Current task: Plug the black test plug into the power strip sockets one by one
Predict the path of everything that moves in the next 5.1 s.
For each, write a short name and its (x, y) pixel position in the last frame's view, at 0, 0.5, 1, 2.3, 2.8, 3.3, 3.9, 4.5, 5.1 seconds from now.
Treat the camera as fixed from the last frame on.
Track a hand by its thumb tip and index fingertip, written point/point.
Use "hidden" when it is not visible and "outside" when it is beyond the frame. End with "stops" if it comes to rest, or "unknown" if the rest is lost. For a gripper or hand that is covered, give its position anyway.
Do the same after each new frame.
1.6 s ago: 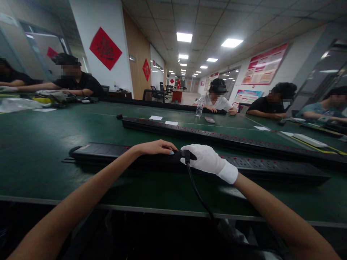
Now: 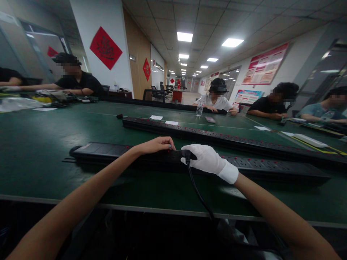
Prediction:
black test plug with cable: (188, 155) (187, 155) (188, 153) (169, 148) (171, 156) stops
left hand: (172, 148)/(174, 148) (169, 147)/(171, 146) (169, 148)/(169, 148) (163, 140)/(163, 145) (166, 143)/(169, 144) (167, 144)/(169, 143) (166, 143)/(167, 144) stops
right hand: (185, 159)/(184, 150) (185, 159)/(182, 149) (185, 157)/(181, 146) (168, 150)/(167, 144) (171, 156)/(165, 146) (172, 159)/(166, 146) (171, 162)/(168, 144) (171, 162)/(167, 145) (163, 157)/(168, 153)

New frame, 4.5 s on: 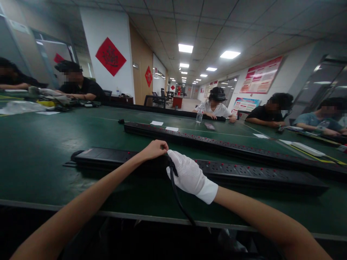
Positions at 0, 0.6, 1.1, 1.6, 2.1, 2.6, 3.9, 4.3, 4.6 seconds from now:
black test plug with cable: (171, 163) (172, 162) (172, 163) (189, 163) (197, 165) stops
left hand: (166, 150)/(168, 151) (165, 148)/(168, 150) (163, 143)/(167, 147) (164, 148)/(170, 147) (171, 155)/(177, 157) (171, 159)/(179, 158) (172, 154)/(176, 160) (172, 157)/(176, 161) (170, 156)/(176, 161)
right hand: (172, 168)/(169, 151) (165, 162)/(169, 159) (165, 158)/(170, 158) (183, 158)/(184, 159) (190, 161)/(191, 161) stops

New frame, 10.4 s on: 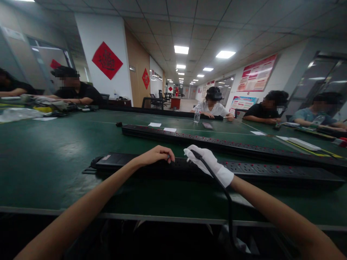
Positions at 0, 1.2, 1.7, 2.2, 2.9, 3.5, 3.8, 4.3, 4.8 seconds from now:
black test plug with cable: (196, 155) (178, 158) (178, 158) (179, 157) (177, 162) stops
left hand: (168, 157)/(173, 161) (168, 157)/(172, 155) (167, 156)/(171, 155) (167, 155)/(170, 154) (166, 155)/(168, 157) (165, 155)/(164, 157) stops
right hand: (186, 151)/(186, 155) (172, 155)/(179, 156) (171, 157)/(178, 156) (170, 158)/(179, 155) (170, 160)/(179, 159) (174, 163)/(177, 158) stops

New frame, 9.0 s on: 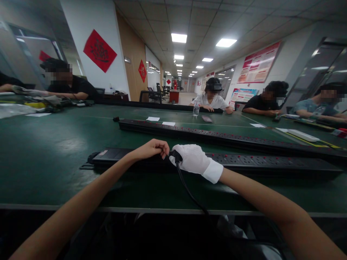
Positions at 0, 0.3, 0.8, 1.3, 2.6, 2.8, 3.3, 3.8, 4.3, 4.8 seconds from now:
left hand: (162, 153)/(167, 155) (162, 153)/(167, 155) (163, 153)/(167, 155) (162, 152)/(167, 155) (163, 151)/(169, 150) (163, 150)/(169, 148) (161, 151)/(170, 148) (160, 154)/(172, 151) stops

